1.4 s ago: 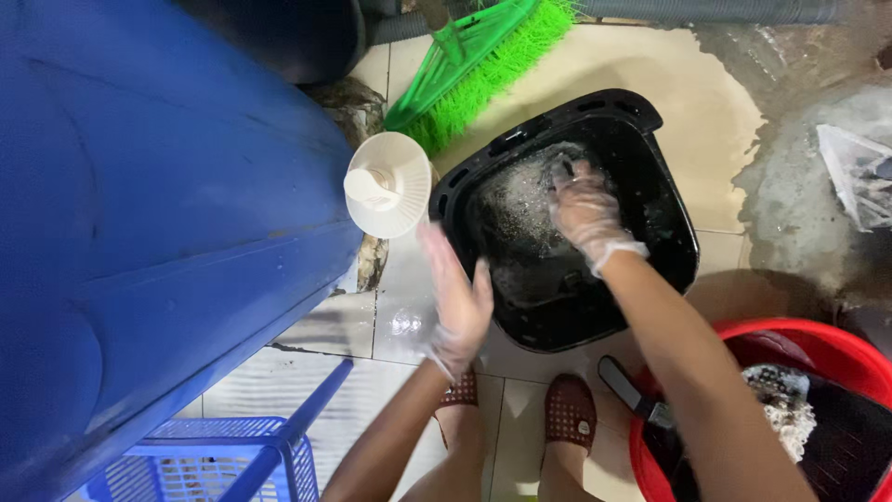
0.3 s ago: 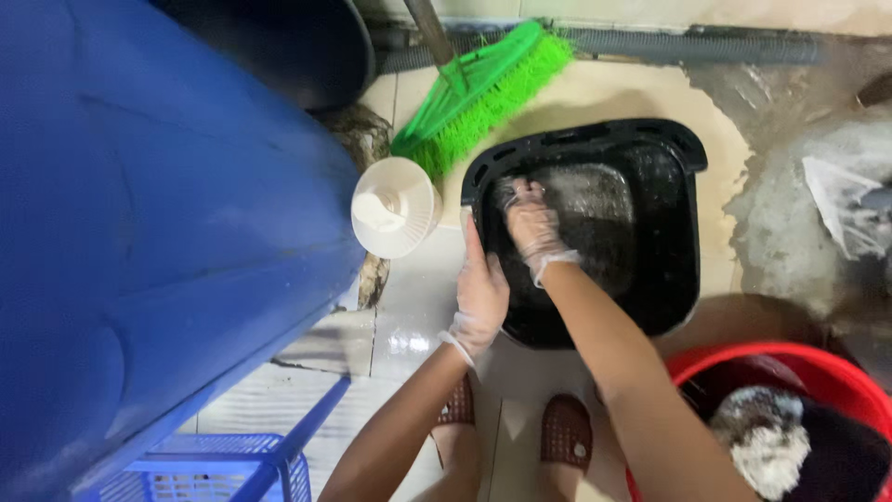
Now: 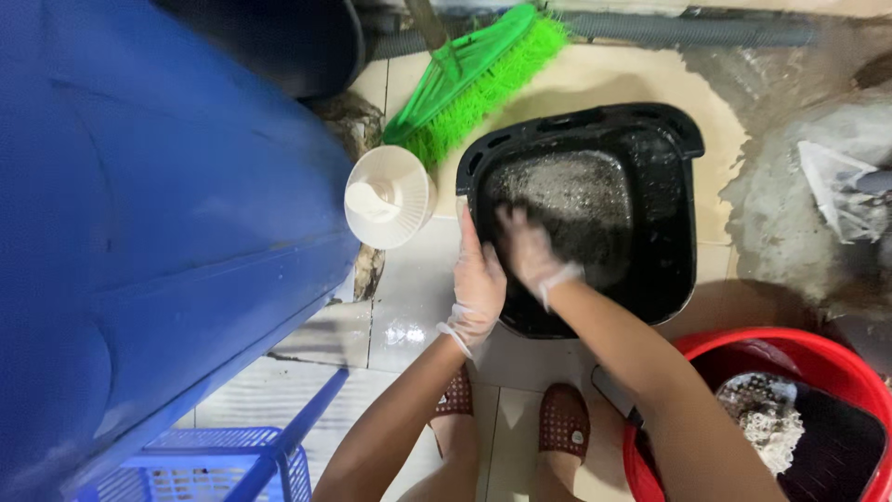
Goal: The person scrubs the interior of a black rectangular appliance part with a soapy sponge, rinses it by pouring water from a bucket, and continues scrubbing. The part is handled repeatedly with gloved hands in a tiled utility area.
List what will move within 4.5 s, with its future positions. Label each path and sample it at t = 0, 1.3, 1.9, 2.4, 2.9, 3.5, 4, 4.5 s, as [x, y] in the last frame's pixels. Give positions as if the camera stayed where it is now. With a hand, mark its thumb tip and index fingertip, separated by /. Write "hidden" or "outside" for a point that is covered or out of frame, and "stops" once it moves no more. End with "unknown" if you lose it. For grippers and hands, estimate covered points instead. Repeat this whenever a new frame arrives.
gray scrubbing sponge: [507, 216] [500, 195] [518, 227] [513, 239] [518, 237] [528, 199] [516, 199] [529, 187]
right hand: [517, 242]/[508, 214] [515, 216]/[514, 196] [512, 234]/[512, 225] [509, 247]/[506, 227] [518, 241]/[516, 221] [535, 212]/[535, 184] [530, 201]/[534, 187] [533, 214]/[534, 198]

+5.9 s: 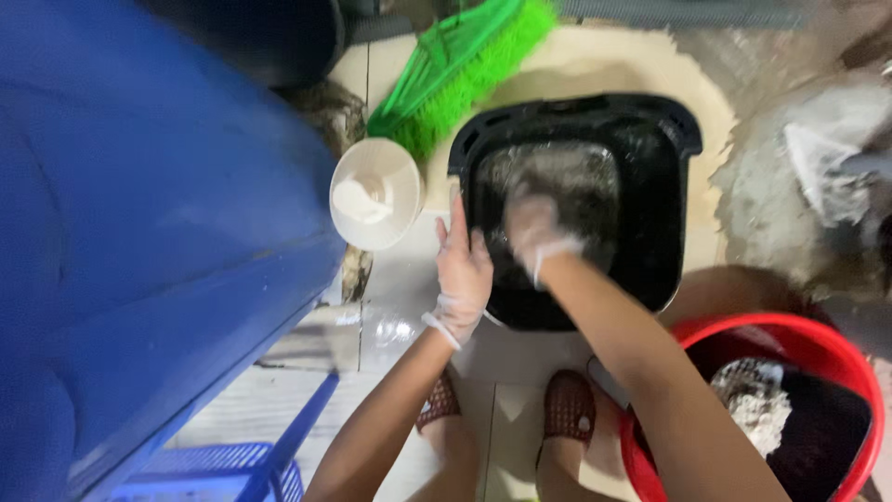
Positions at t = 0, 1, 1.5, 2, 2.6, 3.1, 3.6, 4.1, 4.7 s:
gray scrubbing sponge: [521, 192] [511, 226] [505, 224] [509, 231] [487, 200] [491, 195] [500, 182] [494, 184] [493, 217]
left hand: [478, 230]/[454, 187] [482, 235]/[459, 196] [486, 247]/[456, 198] [484, 268]/[455, 216] stops
right hand: [519, 209]/[521, 189] [505, 236]/[505, 219] [501, 238]/[503, 223] [506, 238]/[503, 218] [493, 220]/[492, 206] [494, 222]/[502, 221] [508, 219]/[501, 193] [493, 215]/[494, 207] [498, 242]/[492, 215]

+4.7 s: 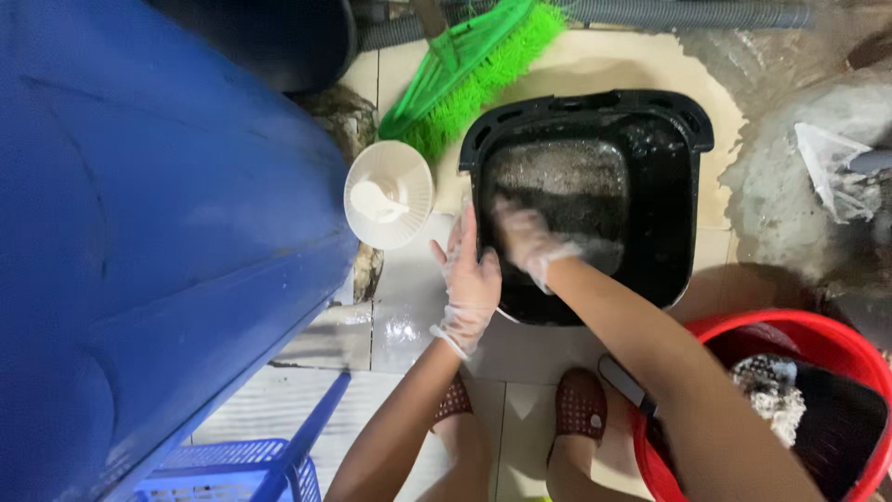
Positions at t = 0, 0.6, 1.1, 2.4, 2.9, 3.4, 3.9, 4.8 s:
gray scrubbing sponge: [502, 208] [494, 220] [492, 172] [481, 270] [489, 269] [502, 224] [499, 216] [491, 228]
left hand: [491, 253]/[466, 202] [495, 249]/[468, 199] [497, 259]/[479, 212] [449, 225]/[464, 200] [467, 225]/[455, 194] [470, 227]/[460, 194] stops
right hand: [506, 233]/[500, 206] [497, 219]/[489, 210] [488, 198]/[498, 188] [486, 285]/[484, 275] [484, 270]/[480, 240] [518, 224]/[514, 220] [516, 229]/[504, 207] [492, 230]/[481, 208]

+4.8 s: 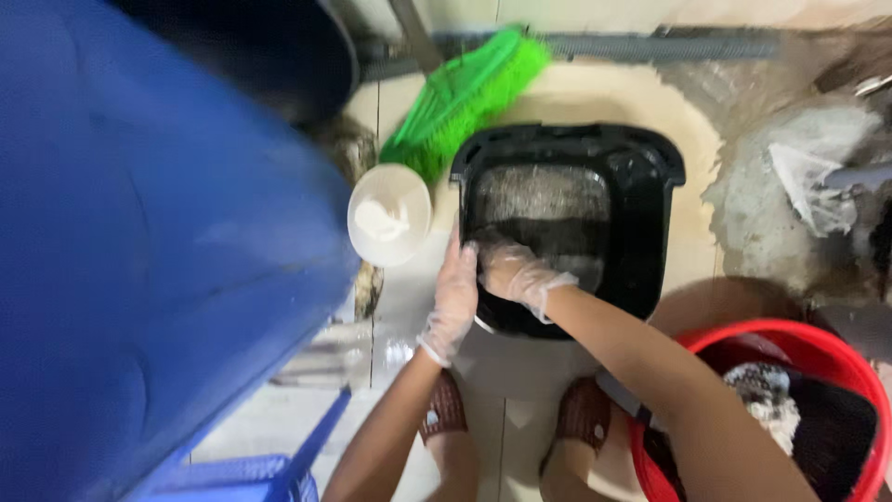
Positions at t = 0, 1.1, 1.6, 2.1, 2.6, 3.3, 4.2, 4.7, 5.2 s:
gray scrubbing sponge: [485, 247] [571, 169] [504, 199] [497, 194] [506, 178] [498, 238] [501, 234] [546, 177] [503, 191]
right hand: [486, 248]/[475, 228] [545, 190]/[558, 185] [520, 217]/[514, 208] [494, 216]/[487, 197] [509, 203]/[503, 190] [513, 256]/[491, 237] [492, 262]/[479, 234] [535, 203]/[537, 170] [509, 210]/[504, 185]

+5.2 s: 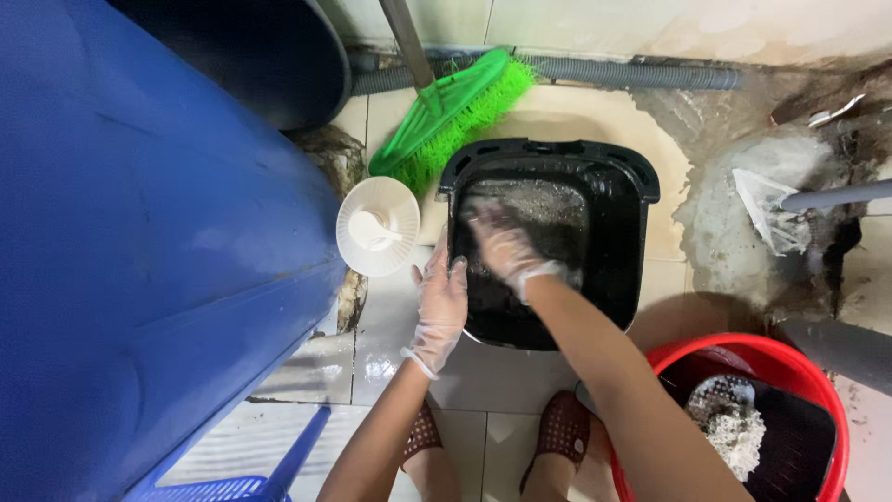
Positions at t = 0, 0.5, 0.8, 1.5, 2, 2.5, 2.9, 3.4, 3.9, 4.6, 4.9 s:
black air fryer drawer: [548, 244] [545, 246] [547, 245] [564, 255] [556, 254] stops
gray scrubbing sponge: [484, 211] [474, 225] [556, 230] [554, 220] [496, 260] [497, 255] [534, 211] [533, 205] [519, 220] [497, 231] [518, 219]
left hand: [463, 266]/[447, 232] [463, 265]/[447, 233] [463, 266]/[447, 231] [475, 238]/[471, 215] [447, 278]/[435, 250] stops
right hand: [489, 228]/[485, 205] [487, 241]/[482, 215] [543, 259]/[552, 260] [551, 221]/[544, 204] [504, 270]/[497, 254] [513, 264]/[501, 251] [534, 234]/[540, 228] [528, 216]/[530, 210] [509, 249]/[510, 238] [504, 245]/[507, 243] [515, 245]/[509, 230]

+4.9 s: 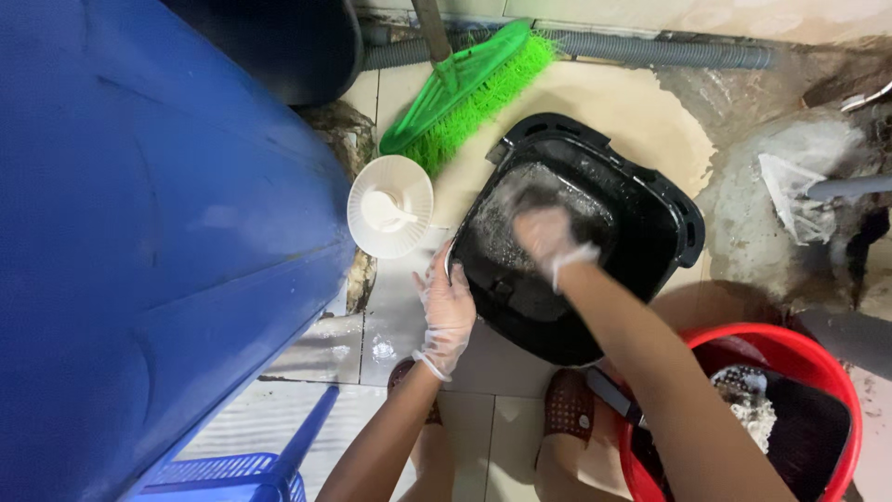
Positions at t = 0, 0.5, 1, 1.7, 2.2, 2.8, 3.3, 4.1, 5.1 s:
gray scrubbing sponge: [532, 205] [511, 209] [486, 260] [549, 214] [551, 205] [557, 193] [526, 192] [494, 261] [485, 239]
right hand: [528, 232]/[523, 217] [514, 240]/[516, 250] [489, 267]/[488, 252] [575, 245]/[538, 209] [570, 225]/[546, 208] [571, 229]/[558, 216] [522, 218]/[524, 216] [500, 264]/[495, 254] [493, 253]/[490, 239]

